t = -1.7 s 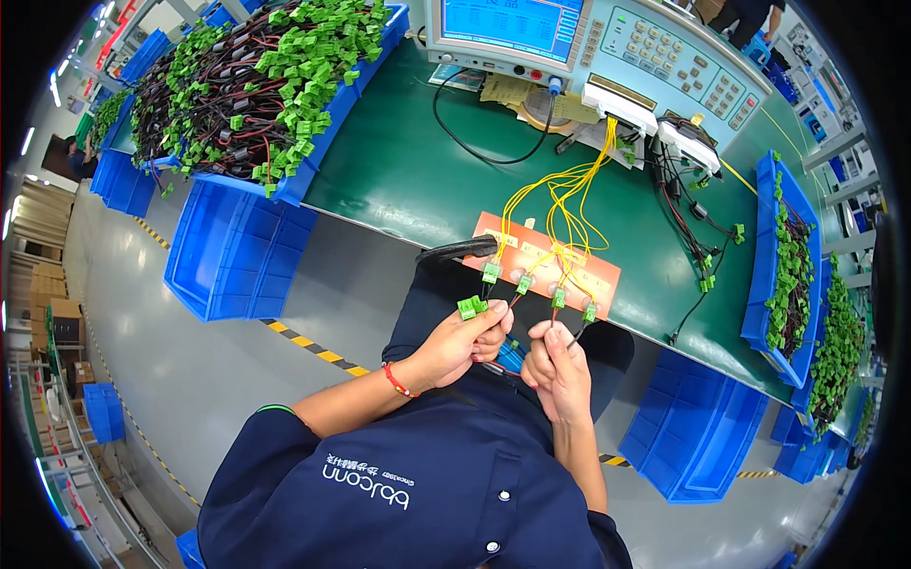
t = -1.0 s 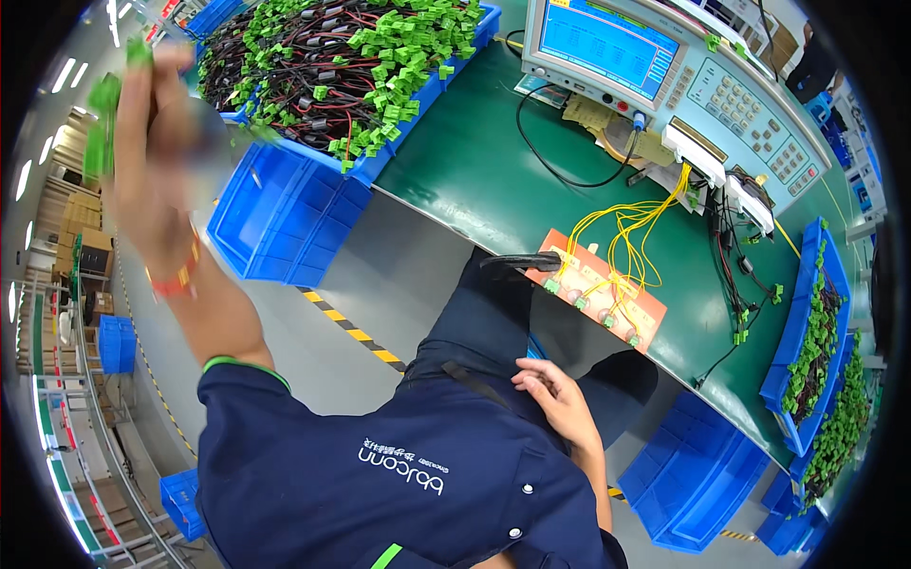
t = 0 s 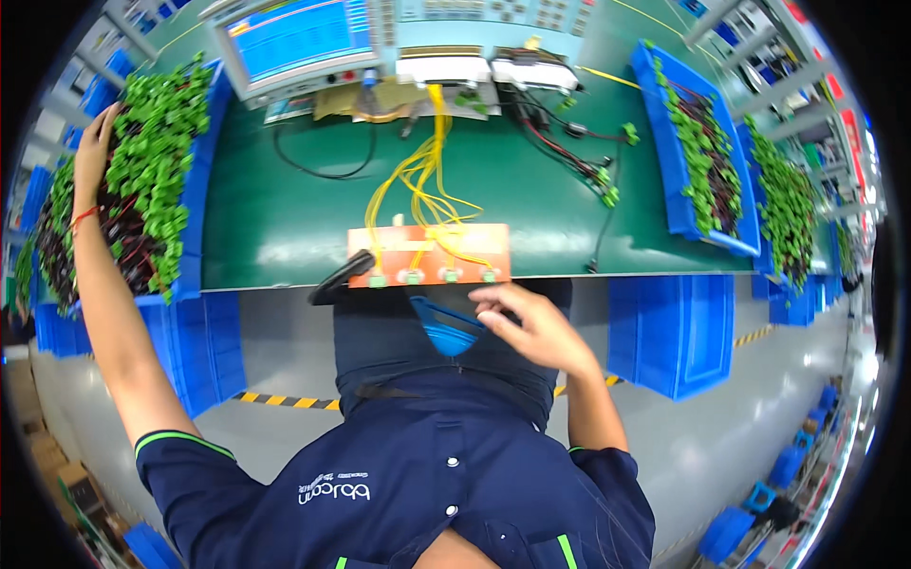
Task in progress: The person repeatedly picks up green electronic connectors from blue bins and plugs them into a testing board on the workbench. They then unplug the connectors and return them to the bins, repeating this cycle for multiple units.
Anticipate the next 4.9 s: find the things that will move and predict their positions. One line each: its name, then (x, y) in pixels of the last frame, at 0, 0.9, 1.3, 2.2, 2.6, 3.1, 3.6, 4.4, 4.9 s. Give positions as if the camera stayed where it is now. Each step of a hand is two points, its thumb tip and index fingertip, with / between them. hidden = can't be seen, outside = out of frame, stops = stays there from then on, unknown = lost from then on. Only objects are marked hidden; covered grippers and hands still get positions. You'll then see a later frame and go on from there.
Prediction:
red and black wire harness with green connectors: hidden hidden hidden (743, 101) (748, 151) (736, 274) (568, 291) (514, 349) (514, 322)
left hand: (109, 124)/(115, 105) (106, 129)/(108, 119) (119, 118)/(120, 112) (126, 117)/(122, 114) (129, 108)/(127, 104) (115, 116)/(113, 110) outside outside (480, 336)/(498, 331)
right hand: (487, 318)/(481, 299) (707, 141)/(709, 129) (680, 110)/(675, 92) (736, 101)/(734, 93) (823, 148)/(826, 130) (798, 219)/(776, 204) (640, 243)/(594, 261) (510, 338)/(472, 362) (529, 270)/(484, 295)

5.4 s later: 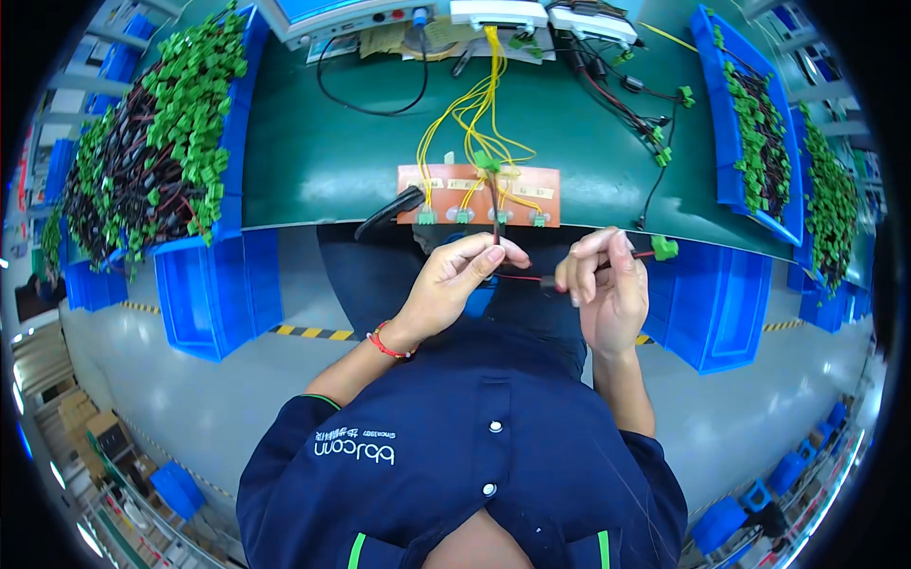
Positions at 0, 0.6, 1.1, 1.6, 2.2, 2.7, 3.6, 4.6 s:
red and black wire harness with green connectors: (545, 282) (510, 289) (497, 267) (531, 264) (530, 262) (529, 263) (529, 263) (505, 282)
left hand: (502, 248)/(523, 255) (471, 282)/(488, 293) (457, 252)/(476, 247) (498, 243)/(517, 246) (497, 245)/(518, 246) (502, 243)/(522, 249) (508, 237)/(526, 238) (481, 236)/(501, 242)
right hand: (620, 237)/(573, 247) (501, 264)/(478, 255) (504, 256)/(497, 252) (538, 248)/(549, 264) (529, 244)/(545, 255) (533, 243)/(546, 252) (534, 242)/(546, 253) (503, 310)/(491, 288)

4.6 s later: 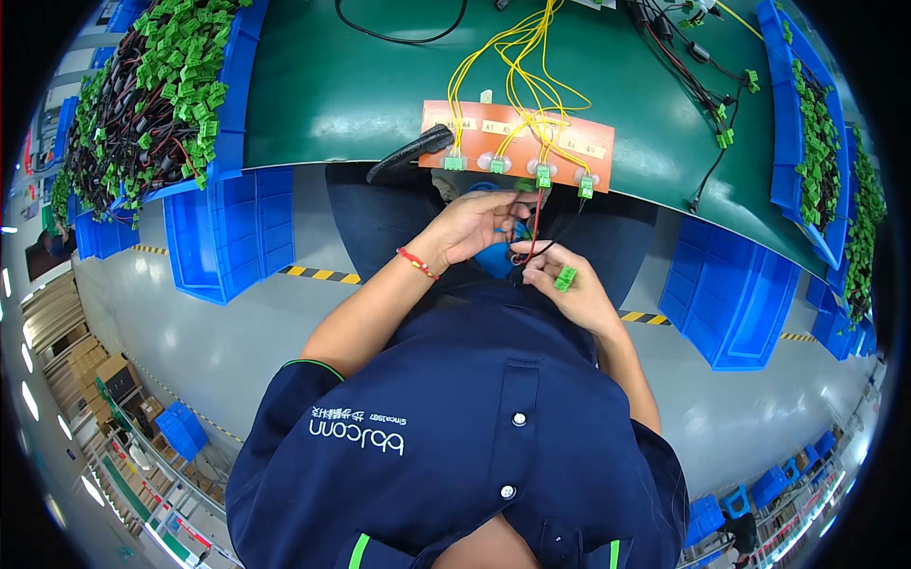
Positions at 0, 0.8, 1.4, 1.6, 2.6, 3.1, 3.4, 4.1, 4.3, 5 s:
red and black wire harness with green connectors: (534, 245) (514, 254) (507, 252) (511, 246) (526, 241) (527, 244) (525, 243) (524, 233) stops
left hand: (513, 191)/(534, 199) (455, 189)/(483, 208) (446, 181)/(472, 203) (447, 180)/(479, 199) (507, 217)/(511, 204) (499, 210)/(516, 207) (497, 217)/(496, 213) (492, 195)/(486, 200) (494, 195)/(489, 200) (495, 189)/(496, 186)
right hand: (529, 276)/(517, 250) (511, 236)/(501, 240) (520, 196)/(497, 193) (549, 209)/(523, 202) (513, 219)/(515, 233) (523, 216)/(511, 227) (527, 214)/(507, 212) (537, 219)/(521, 219) (539, 219)/(522, 218) (498, 228)/(481, 230)

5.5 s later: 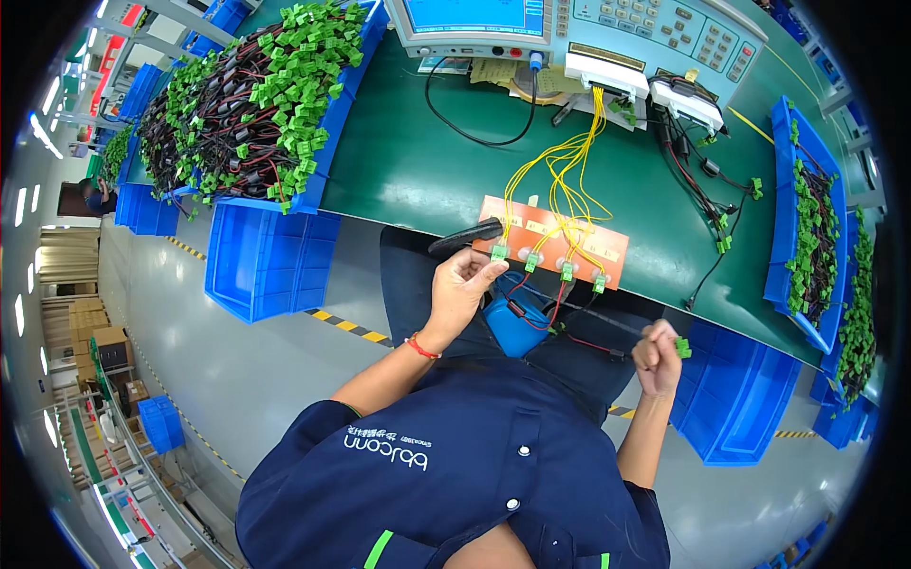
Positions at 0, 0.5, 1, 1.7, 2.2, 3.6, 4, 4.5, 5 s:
red and black wire harness with green connectors: (558, 316) (550, 312) (537, 326) (525, 313) (517, 304) (497, 313) (496, 309) stops
left hand: (501, 263)/(499, 268) (522, 254)/(537, 281) (517, 277)/(518, 308) (494, 315)/(506, 316) (520, 297)/(529, 295) (491, 280)/(503, 295) (493, 273)/(497, 284) (495, 271)/(502, 281) (493, 267)/(501, 276)
right hand: (666, 335)/(651, 335) (610, 320)/(591, 315) (563, 301)/(546, 303) (542, 332)/(552, 291) (526, 317)/(534, 273) (521, 294)/(506, 291) (539, 292)/(520, 284) (530, 283)/(510, 289) (535, 276)/(511, 277)

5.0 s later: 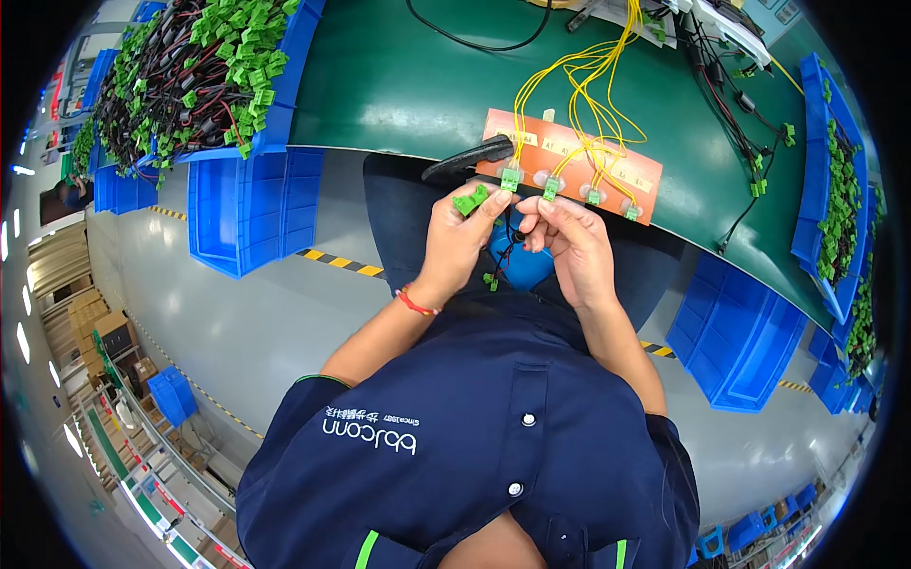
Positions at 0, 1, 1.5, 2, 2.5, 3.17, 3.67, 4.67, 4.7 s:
red and black wire harness with green connectors: (507, 239) (530, 270) (523, 272) (528, 281) (527, 282) (526, 279) (531, 263) stops
left hand: (500, 194)/(510, 204) (521, 291)/(541, 280) (515, 290)/(530, 284) (512, 281)/(530, 271) (510, 278)/(529, 272) (510, 275)/(529, 270) (517, 275)/(527, 272) (513, 298)/(513, 305) (513, 300)/(512, 307)
right hand: (552, 204)/(523, 205) (604, 232)/(581, 225) (568, 234)/(569, 222) (594, 225)/(570, 226) (598, 224)/(574, 227) (599, 227)/(572, 225) (624, 233)/(595, 229) (624, 235)/(626, 266) (624, 235)/(626, 266)

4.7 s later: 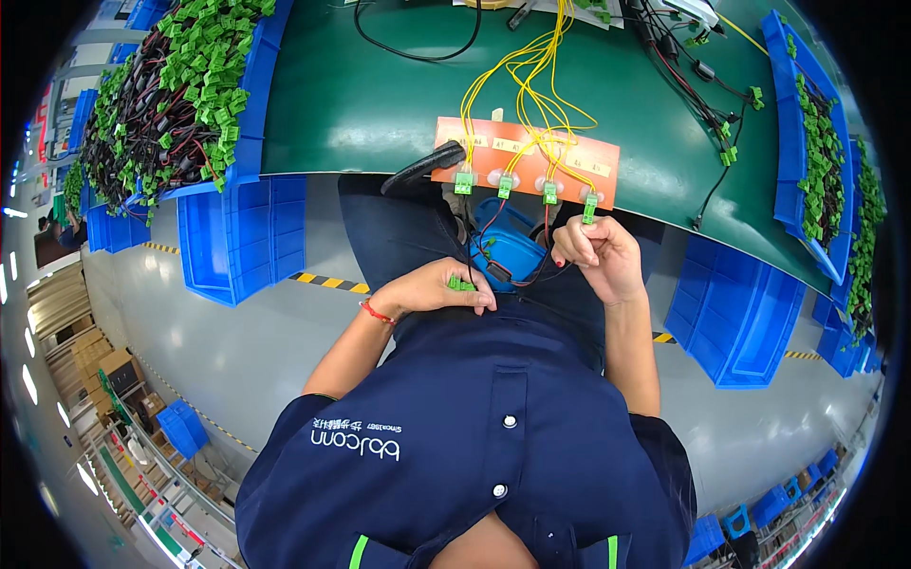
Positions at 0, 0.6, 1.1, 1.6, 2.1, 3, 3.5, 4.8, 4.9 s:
red and black wire harness with green connectors: (505, 267) (505, 269) (509, 245) (517, 247) (508, 237) (512, 233) (518, 252) (182, 42) (180, 46)
left hand: (490, 302)/(490, 310) (494, 308)/(498, 314) (493, 303)/(502, 313) (488, 269)/(504, 266) (440, 228)/(458, 216) (497, 195)/(521, 215) (536, 265)/(541, 285) (209, 9)/(189, 6) (204, 22)/(182, 14)
right hand: (590, 224)/(597, 255) (593, 221)/(602, 252) (575, 228)/(555, 227) (610, 253)/(573, 245) (635, 233)/(601, 234) (574, 228)/(557, 254) (544, 228)/(527, 250) (545, 281)/(544, 268) (548, 273)/(546, 258)

